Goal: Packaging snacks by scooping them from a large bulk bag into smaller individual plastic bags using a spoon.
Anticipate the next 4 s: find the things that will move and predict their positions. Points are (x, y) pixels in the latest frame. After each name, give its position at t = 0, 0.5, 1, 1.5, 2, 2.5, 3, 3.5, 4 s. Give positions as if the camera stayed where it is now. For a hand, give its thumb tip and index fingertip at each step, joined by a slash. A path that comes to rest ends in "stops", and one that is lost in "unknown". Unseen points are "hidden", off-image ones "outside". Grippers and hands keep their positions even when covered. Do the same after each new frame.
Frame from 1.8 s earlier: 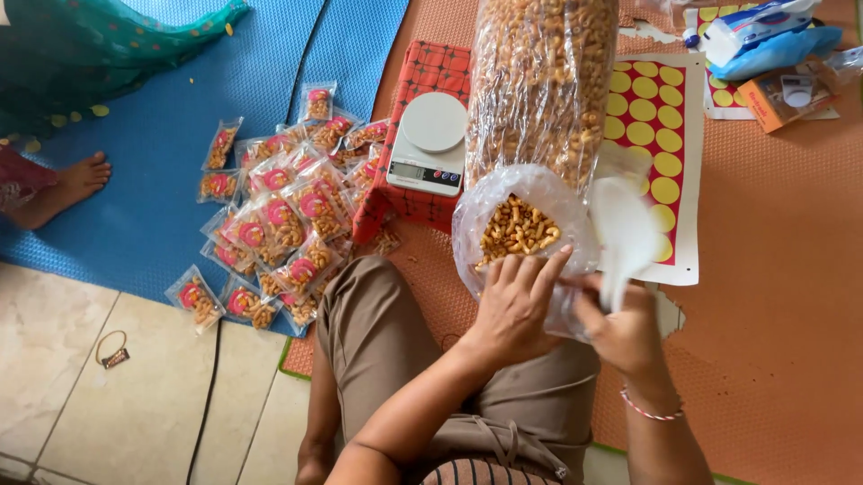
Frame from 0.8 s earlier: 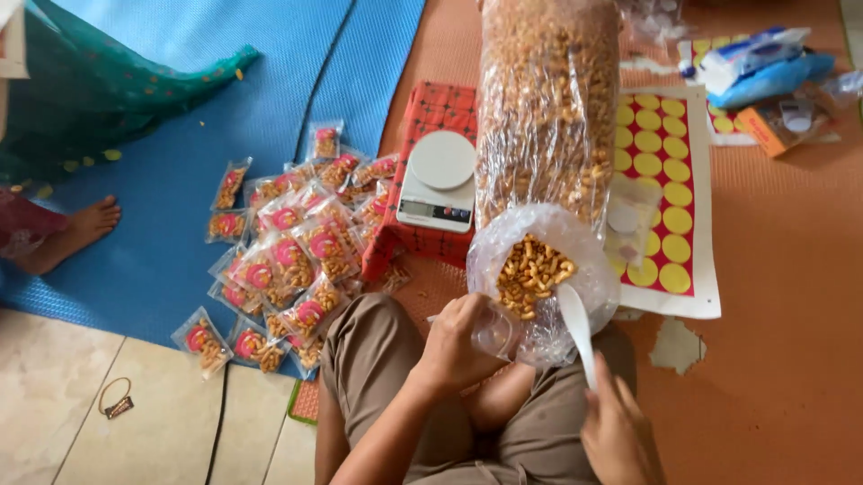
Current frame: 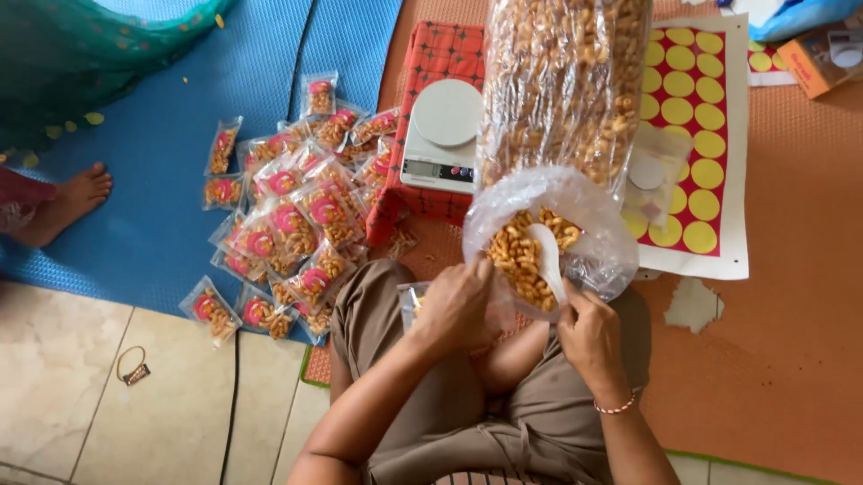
white plastic spoon: (552, 269) (570, 278) (599, 302) (585, 294) (633, 253) (644, 253) (582, 301) (550, 281) (561, 274)
small clear zip bag: (456, 310) (492, 309) (487, 291) (491, 287) (529, 297) (541, 324) (481, 319) (477, 320) (482, 352)
left hand: (483, 319)/(484, 272) (533, 340)/(500, 264) (540, 288)/(514, 251) (556, 297)/(519, 253) (576, 319)/(545, 274) (520, 345)/(503, 285) (499, 309)/(483, 291) (510, 325)/(473, 265) (505, 358)/(485, 305)
right hand: (566, 307)/(559, 282) (589, 314)/(583, 291) (641, 360)/(630, 322) (641, 360)/(622, 320) (576, 321)/(593, 286) (577, 315)/(575, 305) (588, 356)/(579, 331) (579, 326)/(575, 302) (574, 317)/(576, 290)

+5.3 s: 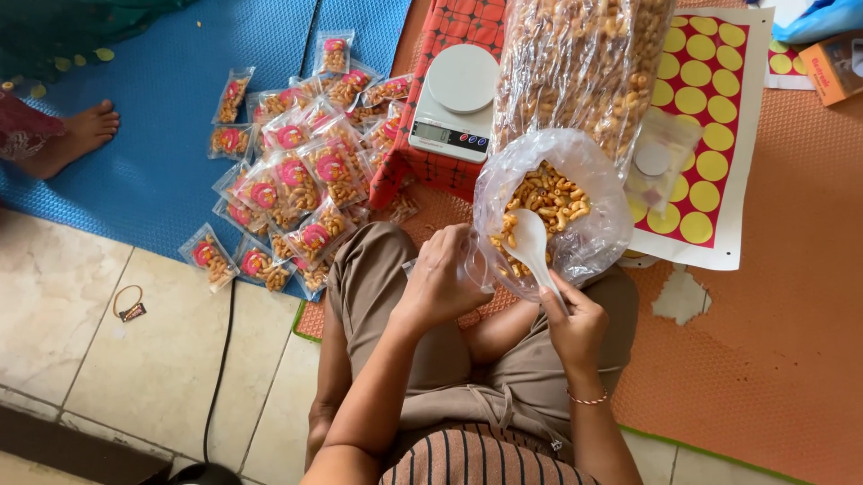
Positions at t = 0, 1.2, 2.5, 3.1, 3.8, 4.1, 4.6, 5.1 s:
white plastic spoon: (538, 263) (608, 249) (547, 262) (589, 279) (537, 261) (551, 267) (587, 266) (566, 261)
small clear zip bag: (462, 265) (506, 235) (467, 233) (490, 248) (467, 233) (469, 235) (484, 252) (465, 249)
left hand: (497, 292)/(472, 234) (558, 254)/(538, 197) (496, 243)/(467, 205) (536, 270)/(524, 220) (501, 244)/(465, 204) (504, 251)/(469, 206) (519, 271)/(498, 219) (501, 265)/(481, 215)
right hand: (544, 292)/(551, 269) (656, 293)/(644, 261) (555, 294)/(568, 276) (613, 334)/(622, 306) (543, 290)/(549, 270) (559, 300)/(568, 280) (599, 307)/(614, 284) (576, 296)/(590, 277)

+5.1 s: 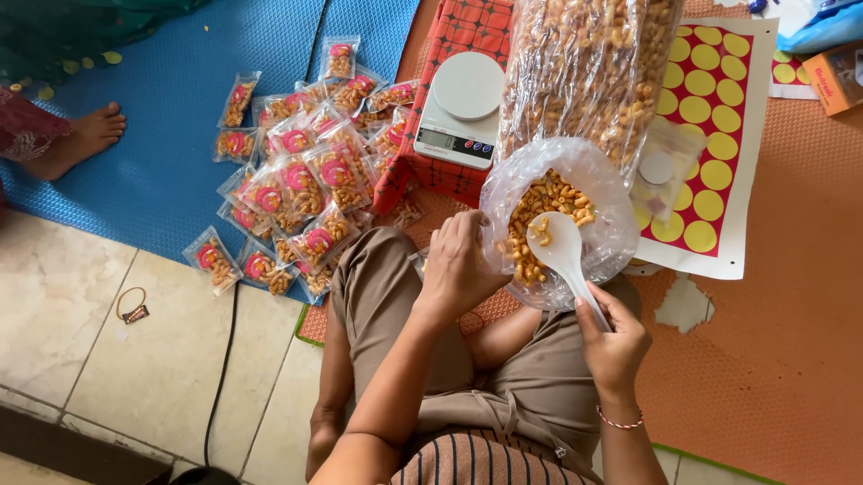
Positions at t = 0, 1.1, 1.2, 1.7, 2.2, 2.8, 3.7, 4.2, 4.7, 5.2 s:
white plastic spoon: (569, 267) (549, 267) (546, 264) (575, 276) (612, 285) (594, 284) (590, 246) (633, 243) (617, 240) (575, 245)
small clear zip bag: (469, 253) (464, 236) (467, 236) (487, 245) (500, 252) (502, 253) (515, 260) (557, 308) (547, 316) (534, 311)
left hand: (505, 270)/(486, 220) (496, 244)/(458, 202) (499, 248)/(462, 205) (512, 261)/(485, 215) (555, 266)/(534, 215) (551, 270)/(539, 214) (541, 284)/(516, 217) (539, 313)/(539, 243) (560, 360)/(535, 252) (558, 347)/(562, 274)
right hand: (579, 301)/(593, 283) (558, 302)/(564, 280) (554, 298)/(562, 277) (583, 313)/(595, 292) (629, 338)/(644, 313) (628, 337)/(628, 316) (571, 304)/(577, 276) (580, 304)/(574, 290) (574, 308)/(566, 295) (553, 320)/(557, 298)

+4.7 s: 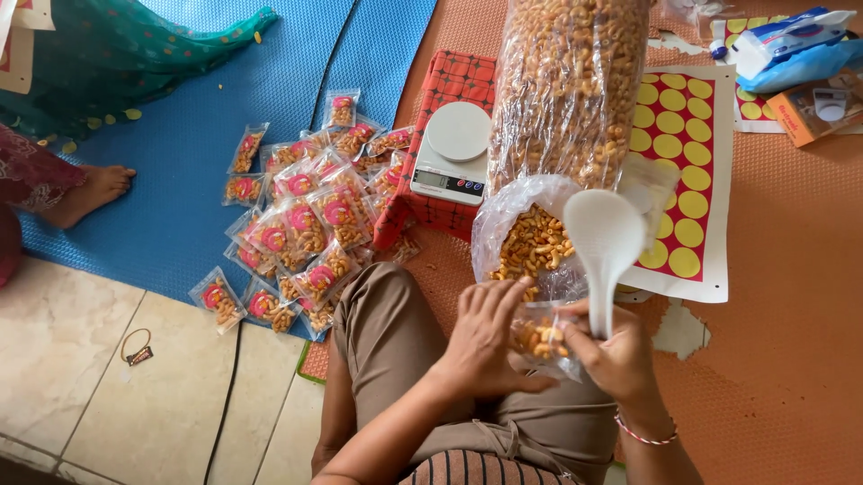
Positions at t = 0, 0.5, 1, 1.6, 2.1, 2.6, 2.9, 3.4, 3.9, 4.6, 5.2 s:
white plastic spoon: (603, 264) (566, 271) (554, 276) (549, 297) (535, 295) (581, 306) (588, 309) (600, 313) (543, 284) (540, 295) (553, 307)
small clear zip bag: (542, 338) (530, 334) (522, 328) (445, 307) (461, 303) (470, 289) (490, 286) (520, 280) (485, 267) (474, 267) (473, 277)
left hand: (557, 381)/(527, 277) (555, 369)/(553, 297) (552, 354)/(553, 299) (465, 324)/(439, 258) (488, 325)/(458, 263) (511, 303)/(487, 252) (536, 294)/(512, 244) (545, 298)/(523, 248) (518, 286)/(481, 228) (502, 285)/(467, 229) (507, 302)/(464, 240)
right hand: (567, 331)/(559, 318) (550, 343)/(552, 322) (546, 356)/(558, 309) (559, 336)/(563, 308) (541, 328)/(547, 306) (600, 353)/(607, 324) (622, 366)/(623, 331) (641, 379)/(641, 350) (556, 322)/(555, 298) (554, 331)/(561, 310) (570, 341)/(576, 322)

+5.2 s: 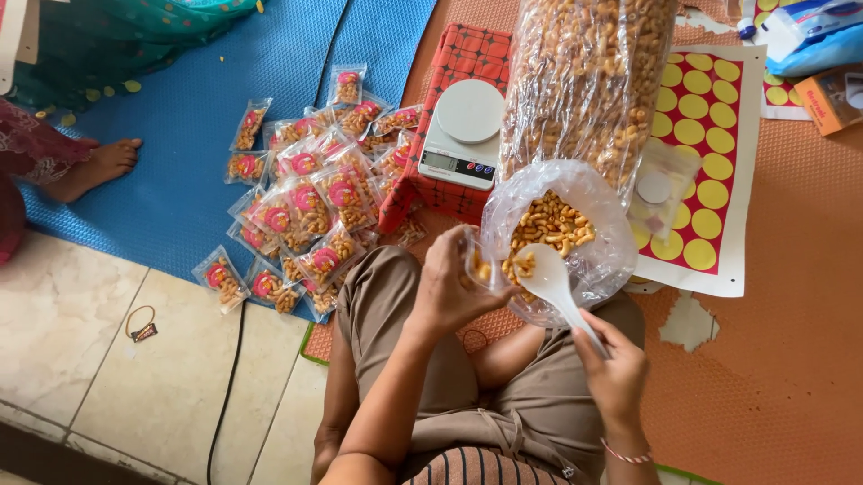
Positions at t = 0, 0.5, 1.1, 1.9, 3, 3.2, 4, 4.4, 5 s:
white plastic spoon: (560, 295) (610, 297) (600, 313) (538, 269) (602, 281) (551, 270) (551, 297) stops
small clear zip bag: (479, 264) (519, 271) (517, 269) (478, 257) (518, 260) (509, 261) (543, 290) (548, 279) (560, 271)
left hand: (513, 290)/(470, 225) (552, 291)/(528, 233) (546, 287)/(526, 241) (507, 268)/(469, 217) (546, 280)/(512, 216) (543, 282)/(504, 216) (574, 318)/(549, 266) (579, 306)/(548, 253) (588, 295)/(561, 244)
right hand: (575, 330)/(583, 310) (644, 364)/(648, 338) (634, 383)/(637, 360) (541, 304)/(549, 282) (620, 352)/(634, 326) (562, 320)/(567, 291) (548, 301)/(545, 264) (559, 281)/(573, 248) (571, 284)/(578, 238)

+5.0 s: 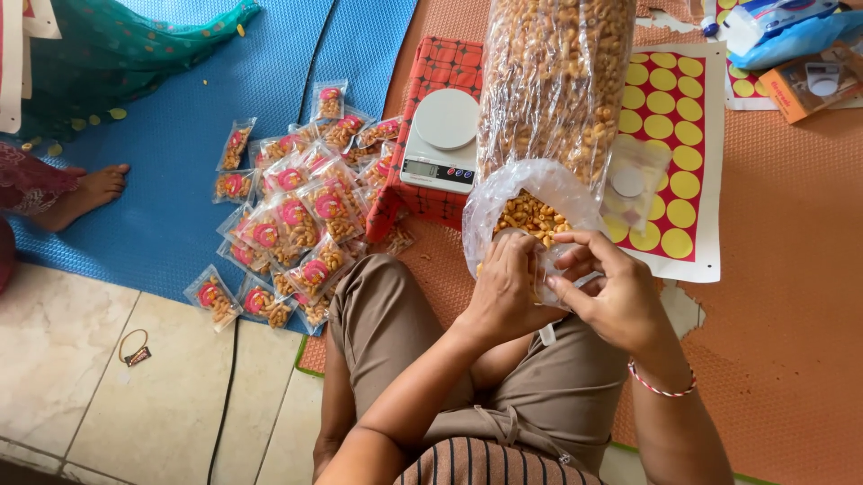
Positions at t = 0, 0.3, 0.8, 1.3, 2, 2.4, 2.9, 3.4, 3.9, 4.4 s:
small clear zip bag: (541, 273) (543, 277) (538, 281) (536, 291) (538, 256) (540, 249) (539, 244) (552, 253) (552, 262) (546, 264)
left hand: (569, 295)/(540, 247) (573, 299)/(547, 251) (573, 301)/(536, 249) (550, 329)/(538, 230) (558, 284)/(542, 258) (567, 270)/(548, 252) (562, 225)/(553, 232) (570, 230)/(577, 220) (567, 244)/(574, 235) (564, 243)/(570, 233)
right hand: (552, 285)/(555, 240) (541, 290)/(543, 247) (543, 286)/(543, 256) (561, 287)/(563, 266) (562, 273)/(558, 260) (569, 253)/(561, 248) (564, 219)/(580, 217) (585, 227)/(581, 226) (574, 240)/(578, 238) (572, 238)/(574, 239)

